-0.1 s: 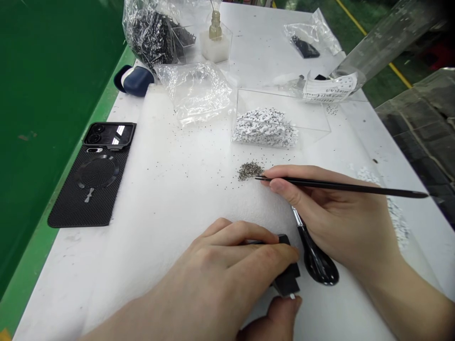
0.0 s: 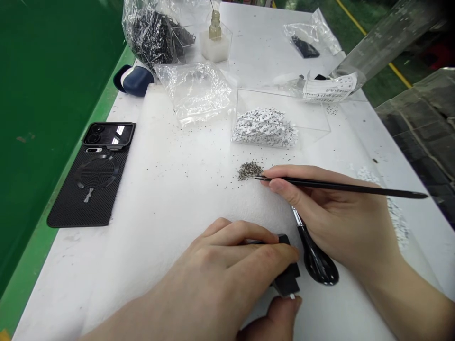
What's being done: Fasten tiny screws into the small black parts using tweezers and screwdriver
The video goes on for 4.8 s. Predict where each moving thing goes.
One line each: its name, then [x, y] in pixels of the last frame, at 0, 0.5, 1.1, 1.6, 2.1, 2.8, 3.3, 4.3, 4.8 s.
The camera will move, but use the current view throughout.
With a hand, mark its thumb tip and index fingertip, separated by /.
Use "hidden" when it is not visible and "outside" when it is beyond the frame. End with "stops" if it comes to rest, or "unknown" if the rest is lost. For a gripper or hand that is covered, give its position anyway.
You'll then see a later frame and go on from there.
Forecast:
black tweezers: [341, 187] [343, 187] [341, 191] [339, 191] [366, 187] hidden hidden hidden hidden
small black part: [287, 283] [286, 283] [287, 283] [286, 283] [286, 280] [286, 270] [287, 271] [287, 274] [287, 275]
left hand: [277, 291]/[308, 265] [277, 286]/[306, 260] [282, 293]/[308, 261] [278, 288]/[306, 262] [289, 292]/[319, 271] [296, 292]/[298, 292] [297, 295]/[300, 292] [296, 296]/[285, 321] [298, 296]/[289, 320]
right hand: [274, 184]/[267, 174] [274, 185]/[267, 174] [273, 186]/[267, 174] [273, 187]/[267, 176] [289, 180]/[284, 171] [356, 309]/[359, 323] [354, 312]/[353, 324] [348, 299]/[353, 327] [342, 299]/[344, 328]

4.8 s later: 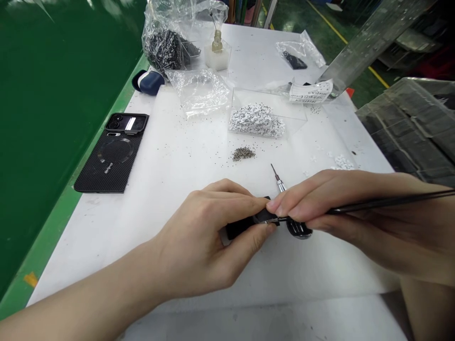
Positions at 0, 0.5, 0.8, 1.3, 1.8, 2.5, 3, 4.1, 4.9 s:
black tweezers: [366, 206] [364, 197] [364, 198] [366, 200] [375, 206] [390, 181] [378, 193] [397, 206] [312, 156]
left hand: [271, 227]/[264, 248] [271, 228]/[266, 247] [271, 229]/[262, 249] [271, 229]/[261, 249] [272, 229]/[262, 245] [271, 230]/[276, 231] [272, 228]/[269, 244] [273, 229]/[286, 228] [269, 226]/[269, 240]
right hand: [300, 222]/[293, 226] [302, 221]/[298, 216] [303, 219]/[297, 216] [301, 219]/[296, 221] [302, 225]/[298, 228] [303, 214]/[299, 215] [300, 220]/[297, 223] [303, 226]/[302, 227] [265, 160]/[257, 153]

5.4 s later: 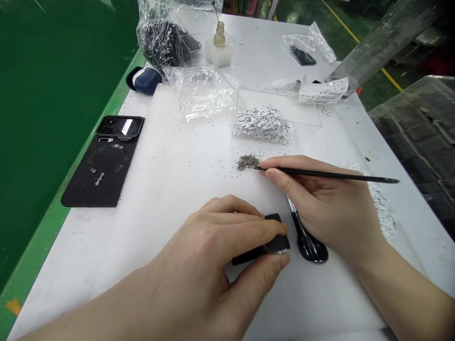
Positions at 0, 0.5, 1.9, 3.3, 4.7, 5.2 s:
black tweezers: [327, 174] [328, 172] hidden [430, 253] [427, 258] [424, 256]
left hand: [283, 256]/[282, 275] [283, 256]/[284, 265] [283, 260]/[309, 245] [283, 260]/[294, 261] [285, 263]/[289, 261] [285, 263]/[288, 261]
right hand: [271, 174]/[262, 167] [272, 174]/[264, 168] [354, 219]/[354, 224] [322, 253]/[323, 270] [326, 260]/[322, 271] [329, 260]/[325, 269]

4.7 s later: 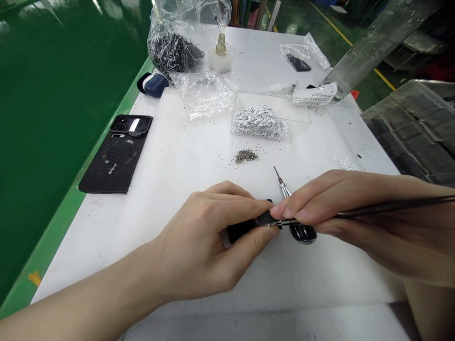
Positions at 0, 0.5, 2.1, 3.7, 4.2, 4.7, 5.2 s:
black tweezers: [373, 208] [373, 208] [433, 188] hidden hidden [330, 223] [330, 223]
black bulb-handled screwdriver: [295, 214] [295, 214] [295, 214] hidden hidden hidden [304, 230]
left hand: [273, 234]/[277, 235] [273, 234]/[277, 235] [273, 234]/[293, 219] [278, 238]/[290, 243] [277, 236]/[294, 240] [277, 239]/[289, 215] [271, 234]/[289, 247]
right hand: [305, 226]/[297, 226] [308, 226]/[300, 226] [333, 198]/[329, 197] unknown

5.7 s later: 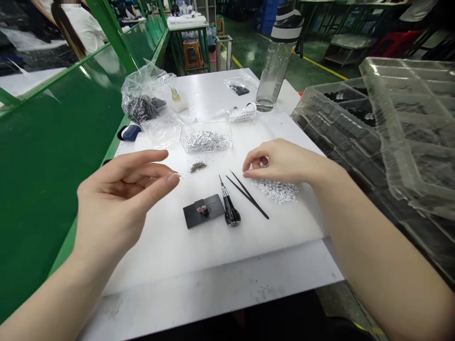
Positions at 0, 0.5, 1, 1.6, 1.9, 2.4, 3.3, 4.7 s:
black tweezers: [248, 196] [248, 196] [248, 196] [248, 196] [248, 196] [248, 196] [232, 121] [230, 150]
left hand: [179, 177]/[167, 156] [188, 128]/[185, 116] [205, 203]/[209, 183] [205, 208]/[209, 198] [204, 207]/[210, 195] [207, 218]/[217, 207] [206, 217]/[219, 206] [202, 215]/[215, 197]
right hand: [249, 175]/[247, 175] [246, 167]/[243, 170] [237, 151]/[229, 152] [207, 192]/[194, 198] [203, 199]/[190, 201] [208, 198]/[208, 198] [219, 142]/[208, 146] [210, 163]/[205, 163]

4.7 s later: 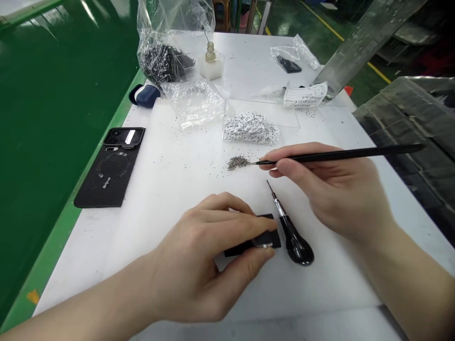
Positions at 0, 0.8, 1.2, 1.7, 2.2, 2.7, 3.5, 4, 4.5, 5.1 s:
black tweezers: [341, 154] [362, 202] [376, 188] [379, 191] [372, 199] [374, 201] [296, 174] [297, 173] [303, 172] [363, 188]
small black part: [263, 240] [255, 226] stops
left hand: [267, 250]/[302, 231] [262, 237]/[273, 235] [263, 239]/[273, 233] [262, 238]/[272, 231] [261, 238]/[273, 230] [264, 238]/[280, 231] [261, 234]/[276, 228] [261, 235]/[274, 227] [263, 235]/[273, 224] [263, 235]/[274, 233]
right hand: [279, 165]/[270, 162] [291, 222]/[282, 225] [294, 218]/[284, 223] [292, 218]/[284, 226] [296, 222]/[289, 230] [295, 218]/[289, 224] [256, 177]/[247, 170] [256, 177]/[249, 168] [260, 175]/[253, 169] [294, 218]/[286, 218]

